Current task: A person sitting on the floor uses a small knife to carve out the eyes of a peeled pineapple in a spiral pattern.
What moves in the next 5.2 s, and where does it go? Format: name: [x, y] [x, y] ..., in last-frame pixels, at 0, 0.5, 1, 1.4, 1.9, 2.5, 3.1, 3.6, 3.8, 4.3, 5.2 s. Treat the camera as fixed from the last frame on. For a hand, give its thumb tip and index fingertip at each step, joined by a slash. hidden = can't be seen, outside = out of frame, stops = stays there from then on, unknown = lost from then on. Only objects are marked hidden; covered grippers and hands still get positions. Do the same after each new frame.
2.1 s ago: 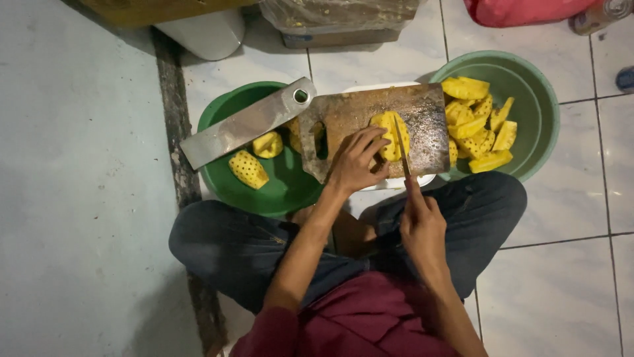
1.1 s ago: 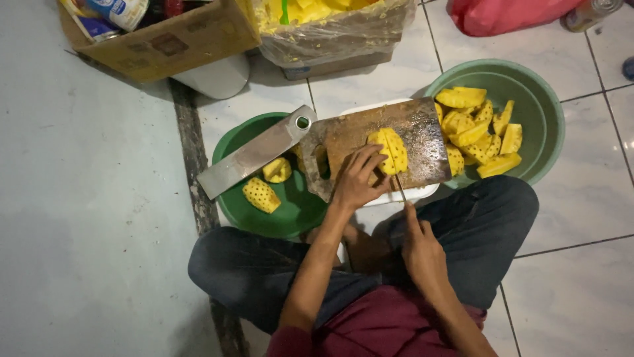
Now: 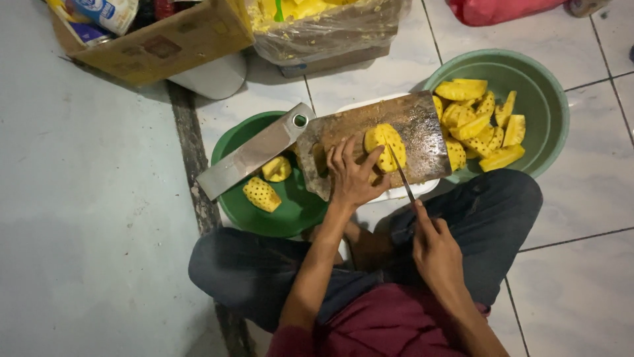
small kitchen knife: [407, 186] [405, 183] [394, 158] [400, 172] [402, 188] [393, 165] [408, 205] [404, 182] [402, 175] [398, 173] [404, 198]
right hand: [418, 230]/[415, 203] [419, 227]/[412, 200] [401, 192]/[396, 159] [409, 216]/[404, 181] [414, 231]/[408, 204] [401, 200]/[394, 168] [421, 261]/[419, 224] [414, 229]/[409, 197] [413, 222]/[408, 190] [409, 219]/[402, 189] [415, 245]/[410, 214]

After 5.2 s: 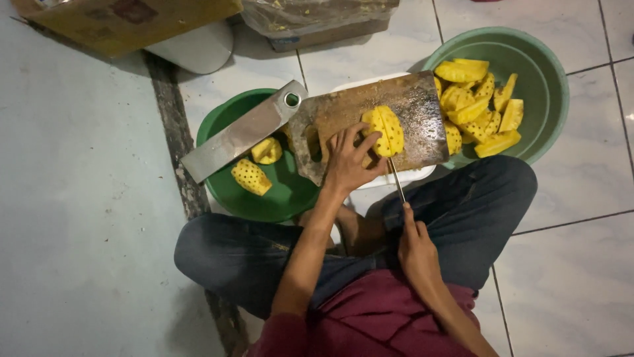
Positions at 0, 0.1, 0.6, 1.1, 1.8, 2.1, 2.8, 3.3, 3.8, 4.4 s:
small kitchen knife: [399, 187] [400, 193] [401, 173] [392, 154] [394, 167] [401, 184] [415, 199] [400, 155] [391, 152] [394, 162]
right hand: [408, 235]/[406, 204] [407, 242]/[409, 211] [408, 220]/[407, 189] [399, 191]/[396, 161] [401, 212]/[397, 179] [410, 234]/[407, 202] [430, 253]/[429, 217] [406, 196]/[404, 165] [401, 191]/[393, 160] [402, 205]/[397, 171]

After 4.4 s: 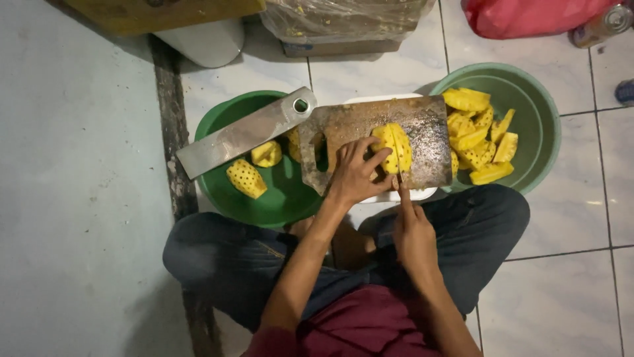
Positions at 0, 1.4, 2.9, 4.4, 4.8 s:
small kitchen knife: [399, 177] [406, 166] [427, 212] [405, 212] [417, 192]
left hand: [392, 175]/[391, 151] [394, 172]/[391, 149] [389, 170]/[399, 142] [388, 165]/[395, 139] [389, 166]/[392, 137]
right hand: [401, 219]/[401, 186] [409, 203]/[409, 173] [427, 255]/[437, 229] [409, 256]/[413, 226] [415, 232]/[425, 203]

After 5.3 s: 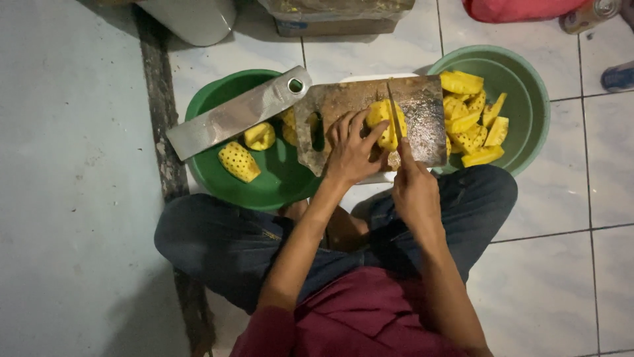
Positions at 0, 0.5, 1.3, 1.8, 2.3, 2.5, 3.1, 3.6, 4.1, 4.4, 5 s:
small kitchen knife: [400, 137] [397, 151] [410, 160] [400, 144] [395, 136] [397, 144] [399, 141] [401, 150] [396, 152] [397, 144] [391, 160]
right hand: [401, 171]/[402, 139] [397, 188]/[399, 155] [407, 200]/[415, 169] [398, 181]/[402, 152] [395, 175]/[399, 140] [401, 182]/[402, 148] [400, 177]/[402, 147] [401, 189]/[404, 157] [397, 191]/[400, 158] [397, 181]/[399, 149] [391, 188]/[396, 153]

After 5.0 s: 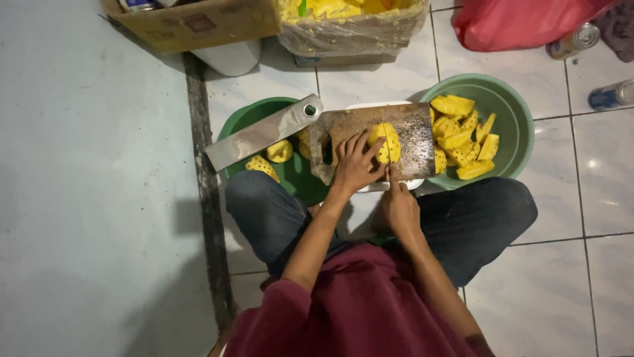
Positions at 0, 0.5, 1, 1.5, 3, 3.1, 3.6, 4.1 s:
small kitchen knife: [390, 172] [404, 202] [405, 174] [400, 166] [394, 171] [394, 179] [396, 173] [398, 187]
left hand: [384, 165]/[385, 138] [385, 165]/[386, 138] [386, 150]/[383, 131] [389, 167]/[374, 127] [382, 162]/[381, 130] [383, 162]/[382, 131] [382, 161]/[383, 129] [387, 169]/[384, 134]
right hand: [391, 195]/[394, 166] [406, 242]/[409, 215] [410, 204]/[409, 181] [405, 195]/[403, 171] [396, 207]/[396, 181] [397, 218]/[395, 189] [395, 221]/[404, 184] [401, 221]/[402, 196]

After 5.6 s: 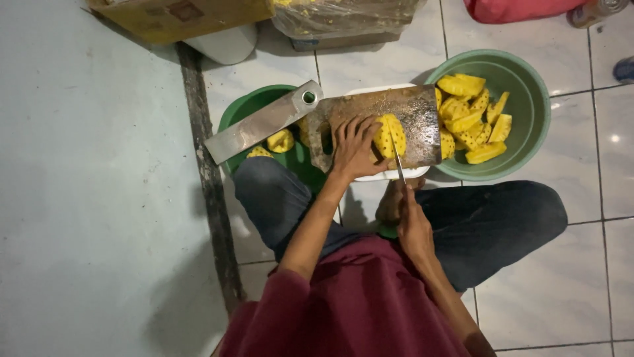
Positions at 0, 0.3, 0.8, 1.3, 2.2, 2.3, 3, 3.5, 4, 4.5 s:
small kitchen knife: [400, 173] [399, 174] [395, 154] [404, 195] [395, 158] [394, 151] [393, 151] [394, 164] [401, 186] [400, 175]
left hand: [388, 160]/[382, 123] [388, 160]/[381, 124] [387, 159]/[381, 125] [388, 159]/[383, 124] [387, 158]/[381, 123] [387, 158]/[381, 123] [388, 157]/[382, 123] [386, 153]/[381, 121] [387, 151]/[381, 119] [386, 142]/[380, 118]
right hand: [407, 215]/[409, 187] [404, 214]/[406, 186] [394, 189]/[397, 159] [411, 236]/[409, 209] [395, 191]/[398, 160] [394, 187]/[394, 156] [394, 185]/[396, 154] [398, 206]/[399, 171] [408, 230]/[405, 199] [405, 215]/[407, 187]

